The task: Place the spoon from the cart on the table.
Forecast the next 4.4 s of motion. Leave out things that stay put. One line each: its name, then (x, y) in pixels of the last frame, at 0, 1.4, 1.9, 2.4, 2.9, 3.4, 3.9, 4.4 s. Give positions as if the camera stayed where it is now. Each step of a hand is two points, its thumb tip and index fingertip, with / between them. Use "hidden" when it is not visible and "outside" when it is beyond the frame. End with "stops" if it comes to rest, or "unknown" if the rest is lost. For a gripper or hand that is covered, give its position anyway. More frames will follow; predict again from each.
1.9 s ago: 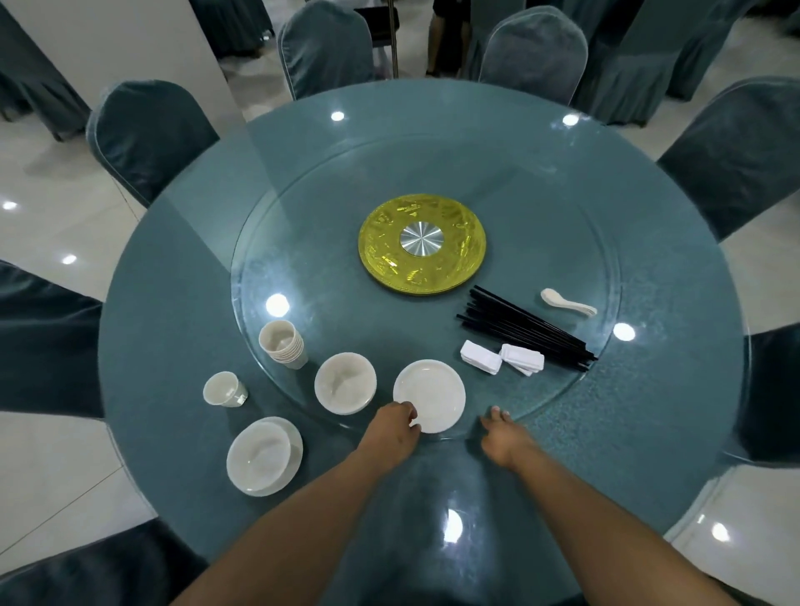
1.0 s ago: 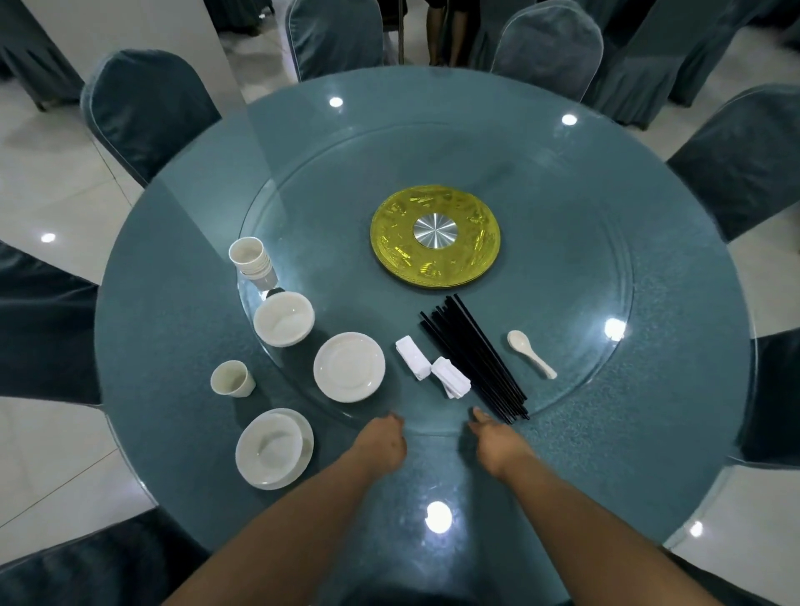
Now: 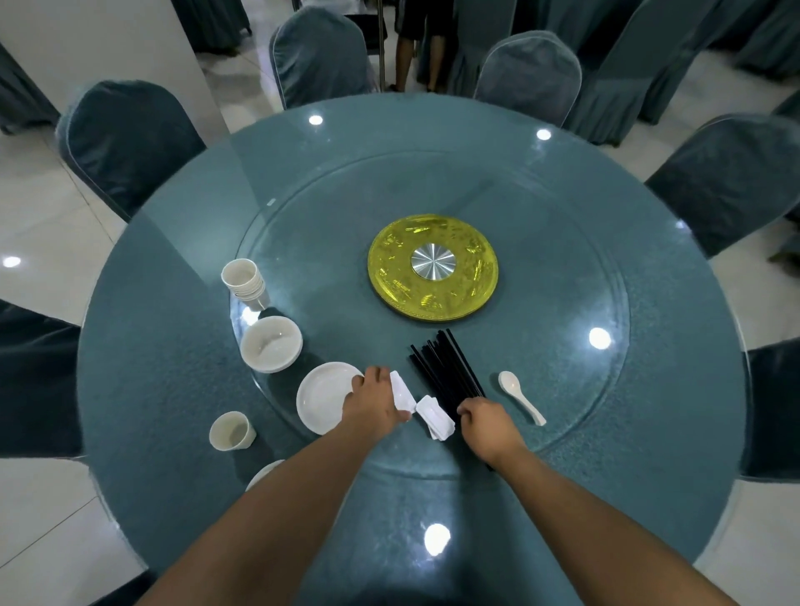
white chopstick rest: (401, 391) (373, 497) (376, 507) (383, 511) stops
pair of black chopsticks: hidden hidden hidden hidden hidden hidden (474, 391) (489, 417)
left hand: (411, 414)/(386, 373) (365, 509)/(362, 489) (358, 519)/(364, 521) (390, 450)/(394, 443) (435, 405)/(442, 402) (443, 371)/(452, 371) (446, 373)/(457, 374) (432, 389)/(442, 390)
right hand: (472, 413)/(460, 416) (392, 498)/(386, 499) (402, 511)/(397, 501) (461, 444)/(456, 456) (506, 411)/(505, 420) (500, 400)/(492, 394) (494, 408)/(496, 402) (494, 430)/(496, 429)

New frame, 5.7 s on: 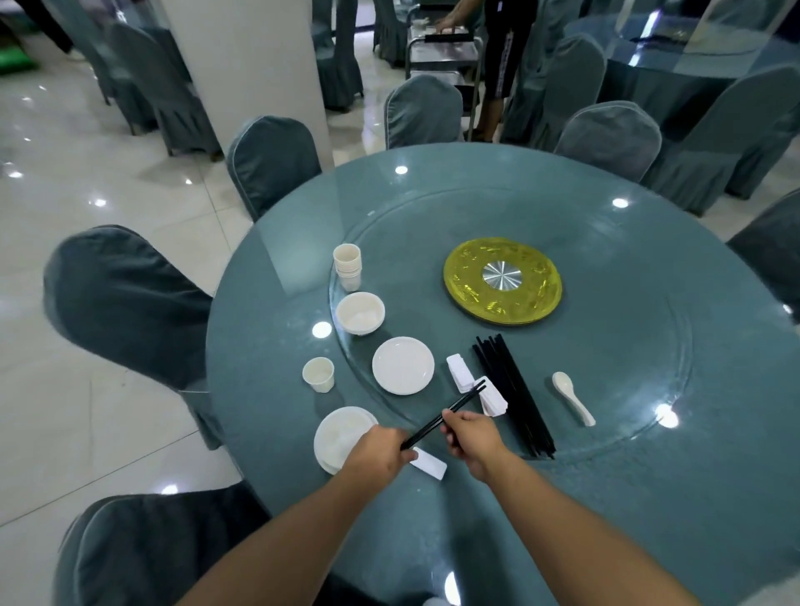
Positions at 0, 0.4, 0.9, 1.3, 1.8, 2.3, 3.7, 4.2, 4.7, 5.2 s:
pair of black chopsticks: (442, 416) (426, 422) (392, 485) (396, 490) hidden hidden (389, 510) stops
white ceramic soup spoon: (571, 396) (571, 396) (571, 396) (571, 396) (571, 396) (567, 393) (515, 443) (434, 482) stops
left hand: (413, 449)/(401, 449) (401, 452)/(393, 456) (381, 501)/(376, 508) (389, 507)/(382, 507) (449, 416)/(440, 422) (511, 377)/(508, 384) (436, 425)/(437, 429) (362, 481)/(368, 484) (334, 497)/(340, 500) (328, 487)/(332, 495)
right hand: (444, 414)/(445, 425) (422, 427)/(423, 438) (455, 437)/(458, 459) (471, 447)/(473, 468) (527, 412)/(524, 418) (588, 405)/(588, 409) (520, 470)/(521, 477) (432, 504)/(428, 512) (429, 509)/(421, 517) (443, 487)/(439, 500)

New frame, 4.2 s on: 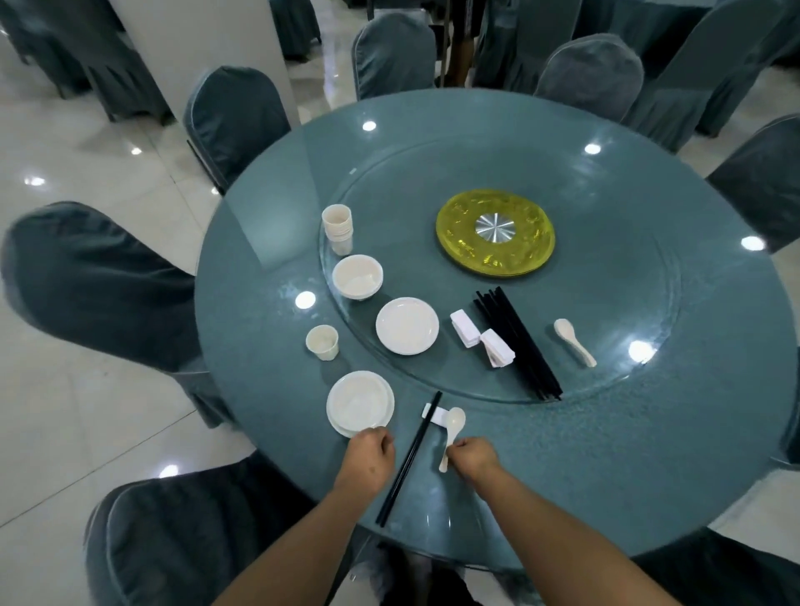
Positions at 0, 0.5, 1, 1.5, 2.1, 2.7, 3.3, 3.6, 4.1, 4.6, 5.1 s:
left hand: (385, 440)/(390, 442) (358, 458)/(364, 460) (354, 450)/(358, 456) (280, 469)/(286, 464) (110, 479)/(123, 479) (11, 401)/(28, 399) (34, 290)/(41, 293) (101, 241)/(110, 244) (215, 212)/(221, 217) (285, 208)/(294, 208) (325, 230)/(349, 215)
right hand: (453, 453)/(452, 461) (450, 458)/(444, 466) (464, 436)/(462, 449) (385, 440)/(380, 446) (212, 479)/(208, 483) (116, 400)/(106, 405) (100, 308)/(94, 309) (142, 263)/(137, 264) (223, 245)/(219, 245) (284, 252)/(287, 256) (323, 244)/(328, 246)

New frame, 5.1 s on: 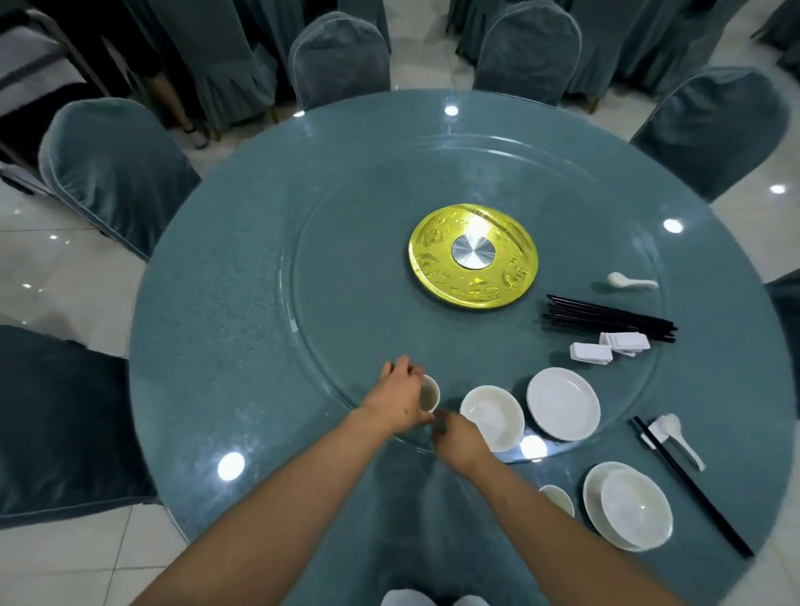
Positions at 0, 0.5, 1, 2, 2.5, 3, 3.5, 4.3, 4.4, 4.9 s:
small white cup: (422, 392) (424, 387) (388, 383) (272, 433) stops
small white plate: (562, 404) (562, 404) (562, 404) (562, 404) (562, 404) (562, 404) (562, 404) (465, 413) (463, 410) (471, 419)
left hand: (436, 414)/(419, 371) (438, 403)/(421, 366) (408, 406)/(385, 362) (279, 447)/(265, 410) (310, 431)/(301, 404) (388, 421)/(382, 397) (407, 411)/(397, 376) (441, 420)/(436, 411) (439, 415)/(439, 414) (448, 422)/(447, 422)
right hand: (437, 427)/(429, 421) (440, 430)/(437, 429) (432, 444)/(436, 460) (405, 449)/(403, 431) (390, 452)/(385, 420) (432, 470)/(422, 447) (441, 469)/(426, 439) (503, 436)/(498, 430) (502, 430)/(491, 427) (510, 436)/(508, 439)

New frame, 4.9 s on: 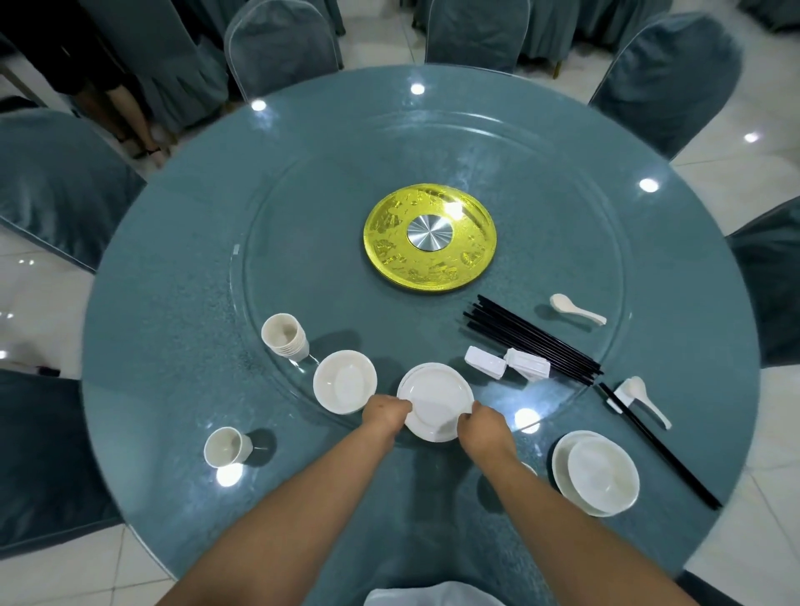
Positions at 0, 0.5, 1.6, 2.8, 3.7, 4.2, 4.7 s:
small white plate: (435, 402) (419, 429) (294, 531) stops
small white bowl: (345, 381) (345, 381) (345, 381) (348, 384) (292, 486) (306, 514) (295, 514)
left hand: (407, 410)/(405, 410) (375, 436)/(376, 438) (256, 541)/(257, 532) (375, 404)/(346, 343) (316, 522)/(278, 453) (318, 559)/(285, 487) (346, 486)/(326, 448)
right hand: (472, 416)/(472, 418) (463, 435)/(459, 453) (351, 505)/(353, 515) (442, 408)/(435, 405) (379, 473)/(380, 483) (388, 502)/(388, 498) (423, 460)/(415, 451)

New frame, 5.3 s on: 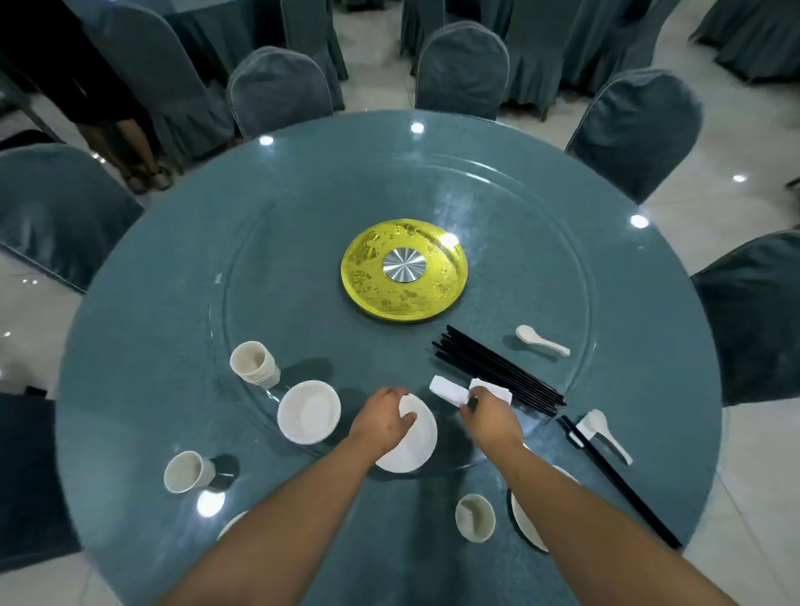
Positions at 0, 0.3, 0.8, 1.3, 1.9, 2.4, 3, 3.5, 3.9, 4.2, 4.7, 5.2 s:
white chopstick rest: (450, 389) (447, 385) (439, 389) (359, 470) (338, 530) (336, 535) (344, 532) stops
left hand: (412, 411)/(404, 391) (405, 406)/(397, 389) (380, 413)/(379, 397) (320, 472)/(322, 456) (273, 533)/(282, 520) (270, 544)/(276, 528) (296, 514)/(302, 498) (379, 441)/(385, 427) (441, 435)/(446, 430) (458, 445)/(459, 440) (420, 477)/(425, 445) (365, 471)/(369, 442)
right hand: (465, 402)/(470, 398) (452, 398)/(462, 392) (447, 399)/(454, 393) (368, 480)/(380, 462) (350, 539)/(359, 526) (345, 547)/(351, 521) (384, 507)/(393, 496) (479, 448)/(481, 456) (505, 446)/(502, 443) (499, 446)/(498, 446) (486, 455)/(477, 458) (470, 429)/(479, 426)

